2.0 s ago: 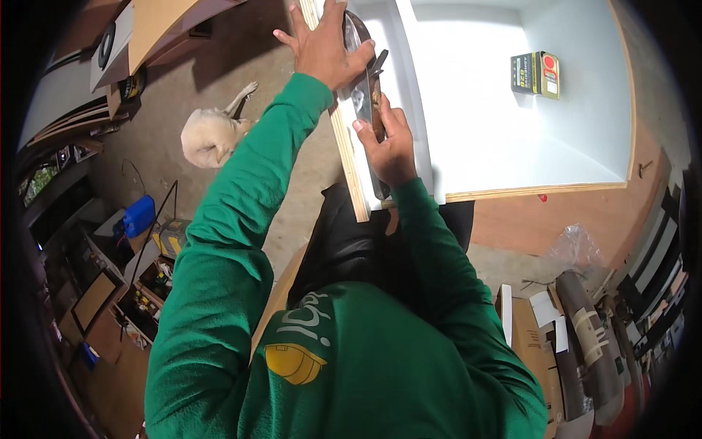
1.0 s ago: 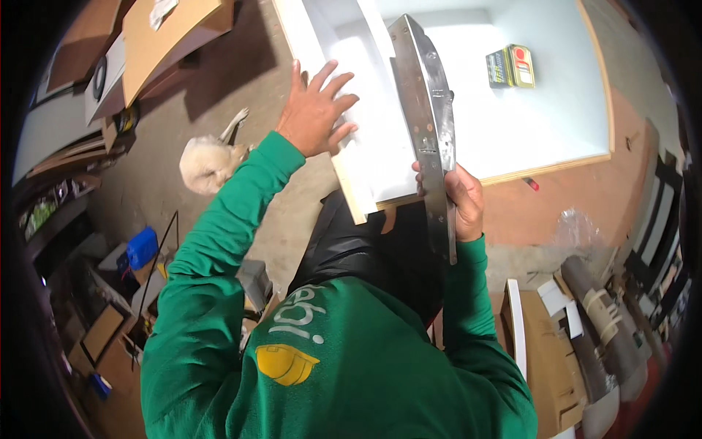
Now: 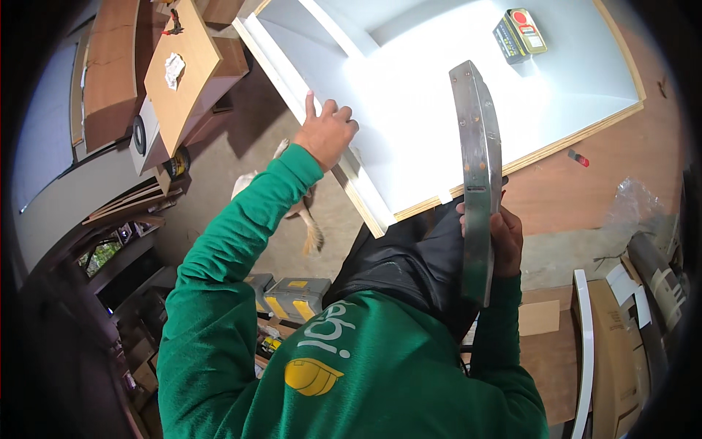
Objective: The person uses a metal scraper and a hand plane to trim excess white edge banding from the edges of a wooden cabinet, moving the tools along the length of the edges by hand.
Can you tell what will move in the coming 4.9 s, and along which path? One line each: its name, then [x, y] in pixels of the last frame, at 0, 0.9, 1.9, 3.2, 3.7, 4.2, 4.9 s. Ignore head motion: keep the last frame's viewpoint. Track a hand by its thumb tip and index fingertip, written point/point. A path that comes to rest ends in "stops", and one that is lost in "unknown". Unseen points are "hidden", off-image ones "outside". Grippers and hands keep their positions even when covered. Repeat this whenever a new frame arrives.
long metal and wood hand plane: [480, 181] [494, 221] [503, 264] [541, 170] [534, 170] stops
left hand: [335, 134]/[343, 131] [358, 171]/[357, 155] [359, 141]/[355, 131] [276, 101]/[267, 91] [245, 115]/[251, 106] [257, 104]/[265, 100] [304, 109]/[288, 106]
right hand: [501, 213]/[470, 203] [518, 250]/[489, 223] [519, 283]/[498, 260] [530, 182]/[537, 181] [575, 172]/[584, 163] [581, 161]/[585, 155] [577, 165]/[580, 169]

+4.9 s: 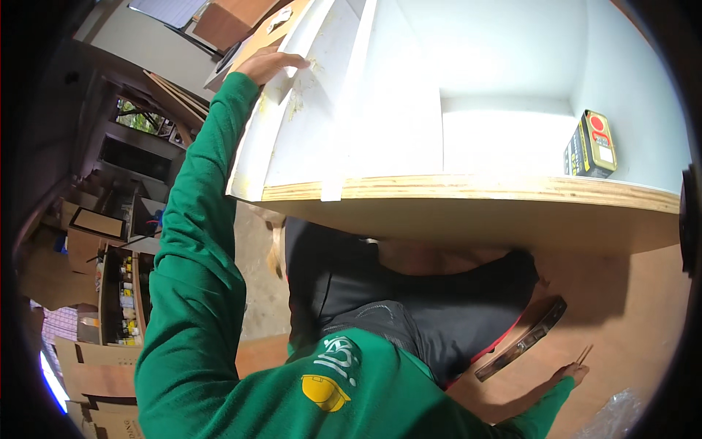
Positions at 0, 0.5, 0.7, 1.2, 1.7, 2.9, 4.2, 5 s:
metal scraper with red handle: [582, 357] [632, 356] [673, 258] [242, 36] [258, 64] [280, 46] [305, 25] [317, 12]
left hand: [305, 64]/[303, 64] [334, 30]/[313, 34] [332, 3]/[329, 23] [326, 12]/[346, 27] [323, 13]/[341, 29] [319, 19]/[336, 36] [317, 11]/[333, 31] [317, 13]/[338, 23]
right hand: [579, 360]/[579, 367] [647, 363]/[649, 343] unknown

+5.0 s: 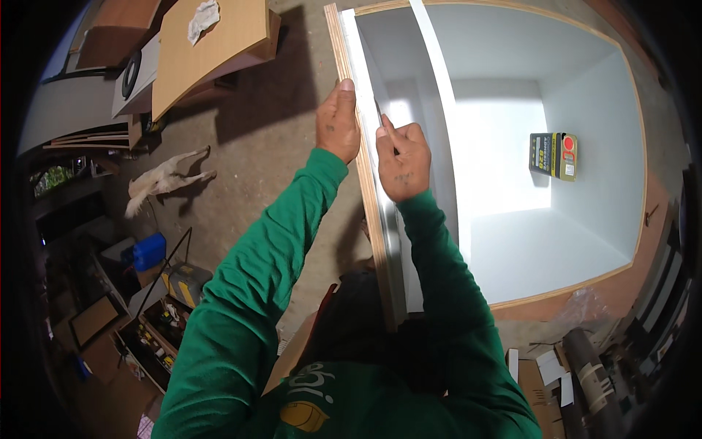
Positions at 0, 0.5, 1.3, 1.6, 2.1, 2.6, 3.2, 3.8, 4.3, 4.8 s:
metal scraper with red handle: [383, 121] [375, 87] [465, 131] [528, 300] [508, 316] [492, 323] [478, 341] [471, 340] [486, 315] [515, 324]
left hand: [346, 82]/[366, 86] [350, 83]/[367, 80] [351, 78]/[350, 73] [396, 218]/[396, 193] [389, 299]/[402, 272] [381, 219]/[394, 199] [389, 211]/[395, 205] [419, 157]/[416, 148] [385, 249]/[404, 223] [356, 296]/[356, 289]
right hand: [379, 133]/[382, 119] [372, 92]/[374, 84] [472, 124]/[453, 135] [535, 299]/[525, 285] [505, 322]/[508, 303] [488, 329]/[490, 313] [477, 347]/[478, 331] [466, 349]/[473, 330] [491, 331]/[494, 309] [520, 327]/[520, 310]

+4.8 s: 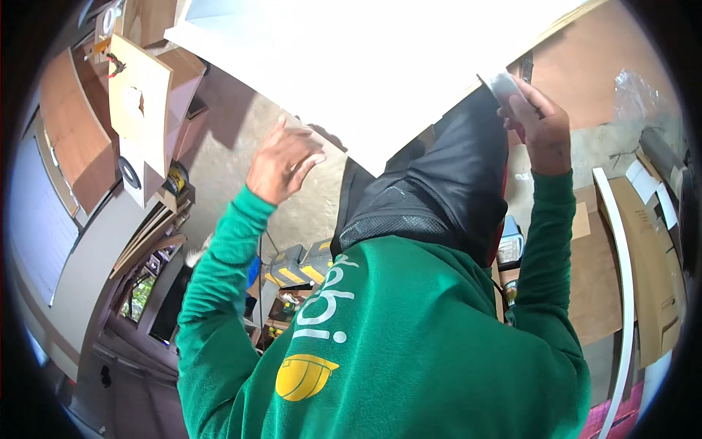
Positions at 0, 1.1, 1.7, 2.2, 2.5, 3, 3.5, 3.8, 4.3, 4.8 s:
metal scraper with red handle: [509, 95] [199, 224] [136, 123] [174, 55] [177, 40] [193, 68] [157, 111] [161, 71] [167, 52] [203, 31]
left hand: [315, 158]/[316, 153] [188, 228]/[189, 216] [122, 154]/[130, 153] [138, 29]/[147, 28] [182, 35]/[209, 20] [180, 36]/[225, 16] [182, 8]/[207, 12] [191, 10]/[200, 7] outside [199, 21]/[221, 18]
right hand: [515, 95]/[505, 79] [210, 231]/[209, 225] [142, 141]/[148, 130] [158, 78]/[172, 74] [156, 57]/[162, 54] [185, 72]/[189, 62] [152, 100]/[159, 102] [158, 61]/[163, 70] [160, 46]/[170, 49] [188, 25]/[194, 32]

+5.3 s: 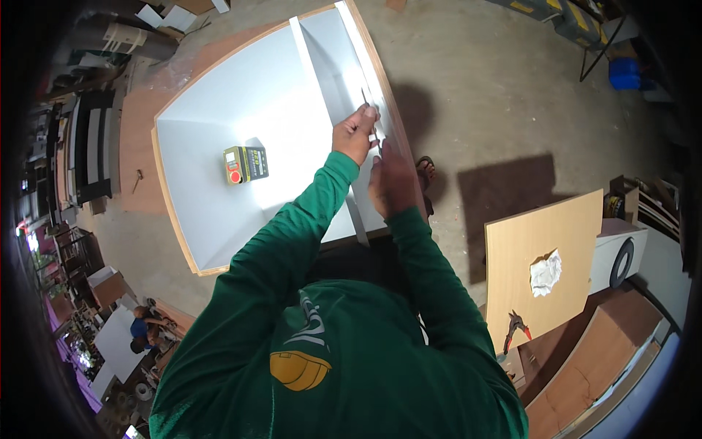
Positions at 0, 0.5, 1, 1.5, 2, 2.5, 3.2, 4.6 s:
metal scraper with red handle: [370, 111] [368, 87] [378, 85] [375, 79] [371, 71] [371, 69] [371, 68] [371, 86]
left hand: [372, 110]/[373, 109] [372, 89]/[367, 89] [387, 90]/[379, 88] [383, 83]/[379, 80] [382, 81]/[379, 78] [380, 77]/[380, 76] [380, 76]/[380, 76] [379, 93]/[381, 93]
right hand: [375, 162]/[384, 142] [371, 143]/[382, 133] [381, 125]/[393, 118] [383, 118]/[392, 112] [378, 114]/[386, 108] [377, 115]/[385, 105] [378, 115]/[385, 104] [383, 129]/[384, 122]

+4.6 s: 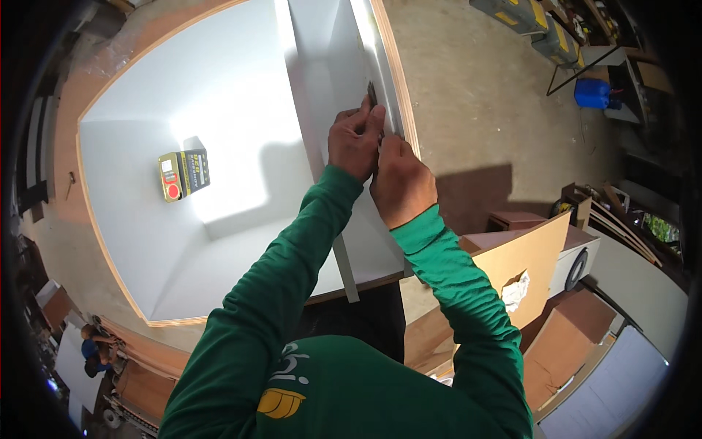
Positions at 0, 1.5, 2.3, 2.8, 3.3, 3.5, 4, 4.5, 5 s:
metal scraper with red handle: [372, 99] [365, 71] [369, 65] [373, 70] [372, 78] [370, 66] [365, 47] [364, 36] [359, 26]
left hand: [382, 110]/[378, 106] [376, 78]/[359, 66] unknown
right hand: [385, 161]/[387, 153] [368, 129]/[377, 120] [373, 122]/[382, 109] [374, 126]/[386, 119] [374, 141]/[383, 131] [371, 126]/[382, 120] [366, 101]/[377, 98] [363, 84]/[375, 87] [364, 74]/[372, 72]

